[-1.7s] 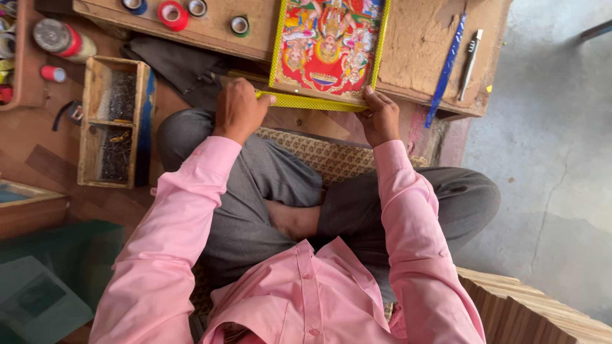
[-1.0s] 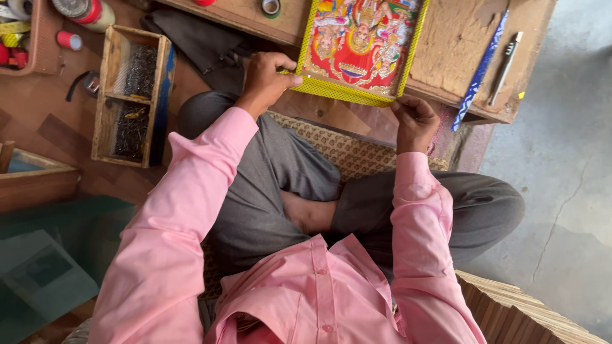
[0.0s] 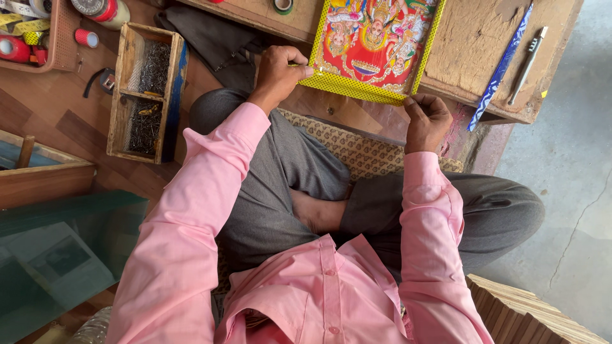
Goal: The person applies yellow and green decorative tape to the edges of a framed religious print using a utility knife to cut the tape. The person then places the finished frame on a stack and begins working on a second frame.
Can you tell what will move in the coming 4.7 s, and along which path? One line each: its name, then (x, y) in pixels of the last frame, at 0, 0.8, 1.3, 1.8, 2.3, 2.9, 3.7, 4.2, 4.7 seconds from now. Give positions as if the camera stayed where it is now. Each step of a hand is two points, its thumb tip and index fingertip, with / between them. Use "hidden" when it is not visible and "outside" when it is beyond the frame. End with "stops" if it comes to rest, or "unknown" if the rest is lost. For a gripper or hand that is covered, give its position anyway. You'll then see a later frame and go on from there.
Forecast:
framed religious print with yellow border: (378, 32) outside outside outside outside outside stops
yellow dotted tape roll: hidden hidden (332, 86) hidden hidden hidden (346, 79) hidden hidden
long blue blade knife: (500, 68) (500, 68) (500, 68) (500, 68) (539, 59) (372, 90) (401, 81) (563, 2) outside
left hand: (312, 69)/(308, 64) (321, 47)/(320, 48) (342, 64)/(340, 65) (354, 71)/(352, 73) (360, 70)/(358, 72) (356, 71)/(360, 74) (348, 63)/(351, 63) outside unknown
right hand: (409, 99)/(414, 97) (342, 51)/(358, 51) (358, 60)/(362, 54) (529, 67)/(550, 70) (546, 59)/(550, 43) (376, 130)/(380, 94) (404, 100)/(410, 70) (483, 50)/(509, 34) (359, 65)/(391, 33)

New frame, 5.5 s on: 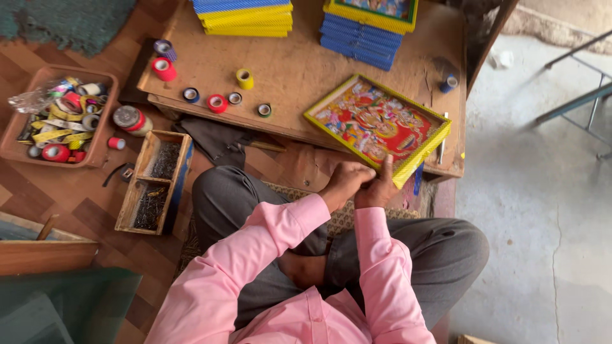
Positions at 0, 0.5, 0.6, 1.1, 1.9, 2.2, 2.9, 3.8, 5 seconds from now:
framed religious print with yellow border: (379, 124) (360, 120) (347, 132) (333, 148) (337, 156) (337, 156) (328, 157) (330, 153) (311, 154)
long blue blade knife: (419, 176) (419, 176) (419, 176) (419, 176) (419, 176) (419, 176) (419, 176) (419, 176) (417, 145)
left hand: (373, 169)/(374, 169) (328, 116)/(302, 85) (315, 131)/(300, 112) (313, 139)/(299, 114) (347, 139)/(333, 137) (361, 139)/(346, 136) (358, 123)/(347, 113) (293, 122)/(294, 128) (279, 134)/(280, 136)
right hand: (390, 157)/(392, 152) (410, 131)/(420, 115) (392, 133)/(398, 119) (382, 136)/(380, 133) (384, 137)/(381, 139) (385, 137)/(381, 139) (342, 147)/(343, 141) (302, 148)/(294, 133) (414, 162)/(424, 170)

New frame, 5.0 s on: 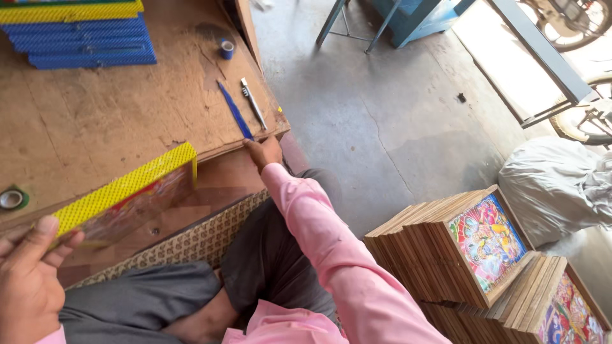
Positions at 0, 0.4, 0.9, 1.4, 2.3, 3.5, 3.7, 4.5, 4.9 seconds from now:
framed religious print with yellow border: (129, 201) (125, 202) (137, 205) (136, 217) (134, 223) (127, 193) (122, 199) (104, 200) (129, 188)
long blue blade knife: (238, 117) (235, 117) (146, 196) (144, 209) (131, 224) (210, 117) stops
left hand: (52, 218)/(57, 217) (48, 220)/(50, 224) (71, 231)/(75, 231) (77, 239)/(81, 239) (81, 243)/(86, 244) (55, 204)/(68, 205) (55, 202)/(69, 204) (91, 227)/(67, 195) (112, 188)/(91, 169)
right hand: (244, 136)/(258, 137) (238, 124)/(238, 132) (199, 205)/(187, 184) (194, 219)/(182, 200) (164, 247)/(151, 210) (140, 208)/(120, 204) (107, 210)/(82, 205) (121, 205)/(93, 180) (146, 177)/(134, 165)

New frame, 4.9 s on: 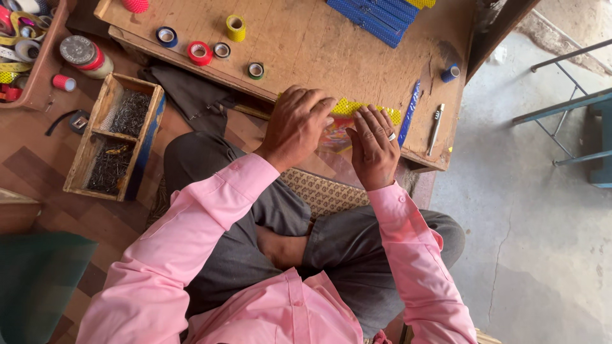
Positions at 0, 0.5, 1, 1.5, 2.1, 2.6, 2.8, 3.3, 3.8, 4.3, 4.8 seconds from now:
framed religious print with yellow border: (338, 126) (340, 125) (333, 126) (334, 128) (341, 130) (337, 119) (342, 113) (342, 115) (333, 121) (329, 129) (330, 131)
left hand: (329, 118)/(333, 97) (330, 111)/(334, 105) (304, 114)/(293, 99) (306, 116)/(295, 101) (336, 116)/(330, 103) (332, 107)/(343, 94) (333, 110)/(344, 93) (328, 110)/(343, 93) (332, 106)/(347, 94) (344, 101)/(335, 100) (337, 88)/(333, 90)
right hand: (351, 127)/(357, 115) (349, 122)/(351, 105) (369, 128)/(380, 116) (385, 115)/(386, 110) (391, 113)/(407, 102) (332, 128)/(343, 103) (331, 126)/(345, 101) (332, 127)/(346, 102) (334, 129)/(344, 102) (343, 123)/(356, 103) (343, 121)/(345, 106)

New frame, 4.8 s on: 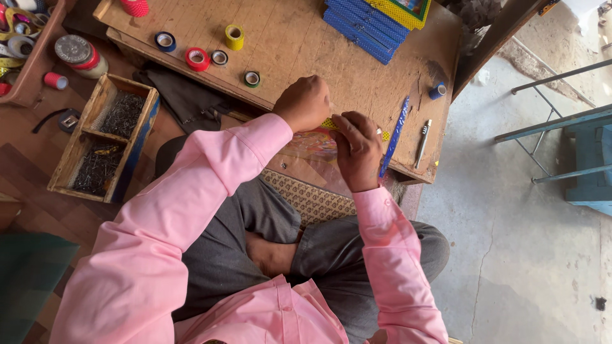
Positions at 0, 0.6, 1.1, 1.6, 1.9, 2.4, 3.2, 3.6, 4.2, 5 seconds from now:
framed religious print with yellow border: (320, 140) (337, 140) (331, 136) (381, 96) (359, 98) (326, 92) (320, 88) stops
green tape roll: (251, 78) (251, 78) (251, 78) (251, 78) (252, 75) (261, 90) (314, 148) (314, 151) (288, 141) (268, 132)
left hand: (329, 100)/(325, 102) (329, 123)/(331, 122) (297, 128)/(298, 94) (248, 95)/(241, 80) (256, 86)/(254, 75) (262, 98)/(258, 93) (306, 158)/(309, 149) (307, 161)/(309, 152) (301, 143)/(290, 145) (282, 132)/(277, 129)
right hand: (333, 131)/(336, 117) (362, 135)/(361, 123) (373, 140)/(378, 128) (456, 126)/(447, 129) (420, 130)/(414, 132) (381, 122)/(375, 125) (329, 151)/(322, 137) (330, 149)/(327, 146) (354, 131)/(354, 131) (380, 120)/(379, 123)

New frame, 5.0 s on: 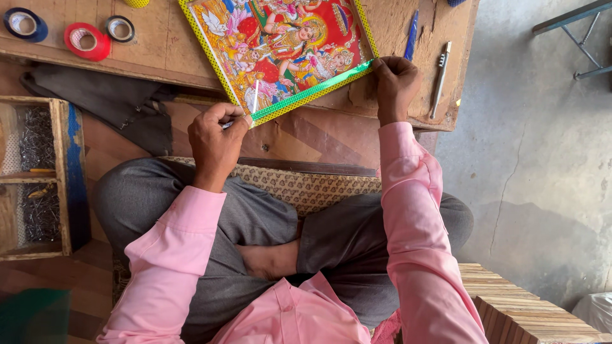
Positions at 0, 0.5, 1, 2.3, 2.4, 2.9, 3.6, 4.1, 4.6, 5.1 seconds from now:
long blue blade knife: (410, 46) (410, 46) (410, 46) (410, 46) (410, 46) (410, 46) (397, 85) (277, 116) (255, 136) (249, 134)
green tape roll: (229, 122) (230, 123) (231, 124) hidden hidden hidden hidden hidden (251, 129) (249, 133)
left hand: (247, 118)/(240, 112) (247, 118)/(241, 114) (252, 117)/(242, 121) (253, 114)/(231, 96) (254, 114)/(232, 96) (256, 111)/(235, 94) (264, 112)/(242, 95) (258, 111)/(250, 99) (254, 112)/(252, 106) (254, 109)/(256, 109)
right hand: (378, 58)/(376, 63) (378, 60)/(377, 64) (376, 62)/(384, 57) (382, 52)/(385, 54) (380, 52)/(385, 53) (262, 110)/(317, 88) (399, 86)/(405, 86) (311, 123)/(312, 99) (279, 130)/(276, 113) (277, 132)/(275, 114)

